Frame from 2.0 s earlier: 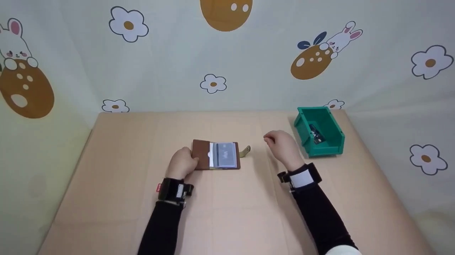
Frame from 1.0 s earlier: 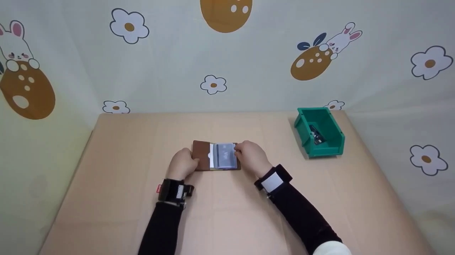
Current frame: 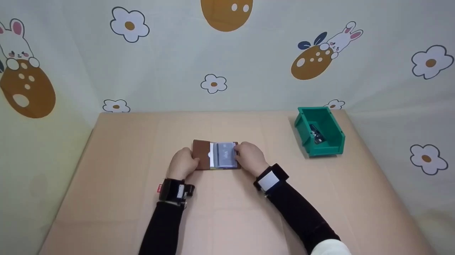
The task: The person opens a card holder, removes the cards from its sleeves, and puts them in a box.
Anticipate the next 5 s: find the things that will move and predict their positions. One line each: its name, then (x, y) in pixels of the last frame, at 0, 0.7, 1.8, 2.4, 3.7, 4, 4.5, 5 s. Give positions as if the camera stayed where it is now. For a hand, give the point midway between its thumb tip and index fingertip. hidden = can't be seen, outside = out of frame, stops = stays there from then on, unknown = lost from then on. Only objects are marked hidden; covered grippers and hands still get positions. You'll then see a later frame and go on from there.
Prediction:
right hand: (233, 158) (230, 157) (225, 157) (218, 162) (210, 154) stops

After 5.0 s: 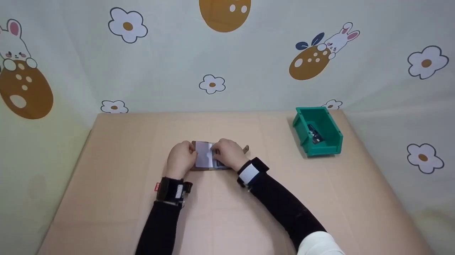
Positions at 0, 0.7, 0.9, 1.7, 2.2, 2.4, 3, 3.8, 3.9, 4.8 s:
left hand: (192, 153) (197, 159) (196, 158) (196, 159) (196, 159) (196, 159) (198, 159) (210, 158) stops
right hand: (210, 155) (210, 155) (210, 155) (230, 149) stops

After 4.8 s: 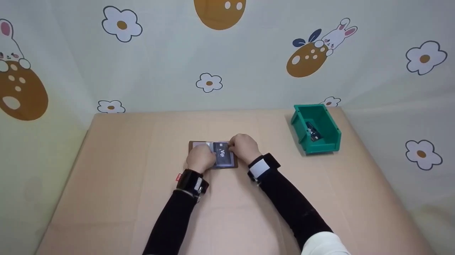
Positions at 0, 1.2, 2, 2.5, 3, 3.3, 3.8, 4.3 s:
black VIP card: (222, 153) (219, 153) (213, 153) (209, 153) (208, 148) (211, 146) stops
left hand: (208, 158) (207, 158) (201, 157) (196, 156) (195, 154) (198, 151) stops

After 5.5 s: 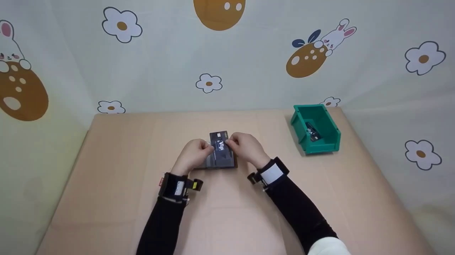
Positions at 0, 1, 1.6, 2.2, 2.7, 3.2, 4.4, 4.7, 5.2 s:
black VIP card: (220, 145) (241, 139) (276, 128) (307, 125) (319, 127) (314, 134) (314, 134) (314, 134) hidden
left hand: (207, 153) (188, 161) stops
right hand: (226, 145) (245, 138) (280, 128) (314, 124) (327, 126) (324, 126) (274, 131) (253, 138) (233, 151)

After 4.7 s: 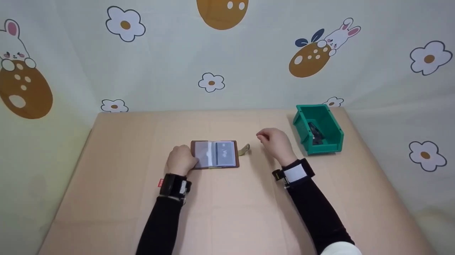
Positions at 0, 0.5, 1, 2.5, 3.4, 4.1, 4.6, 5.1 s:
right hand: (255, 138) (235, 151) (229, 157) (228, 155) (224, 153) (220, 158) (217, 154) (209, 155)

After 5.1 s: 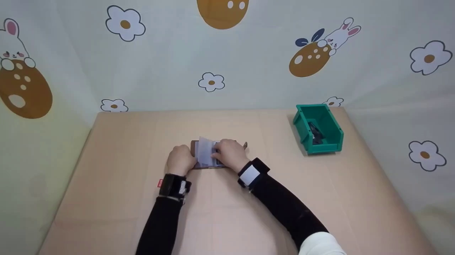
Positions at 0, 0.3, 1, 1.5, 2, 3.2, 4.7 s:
left hand: (189, 163) (188, 163) (186, 160) (192, 158) (191, 156) (191, 157) (207, 158)
right hand: (210, 155) (212, 158) (210, 157) (210, 157) (210, 157) (230, 152) (229, 151)

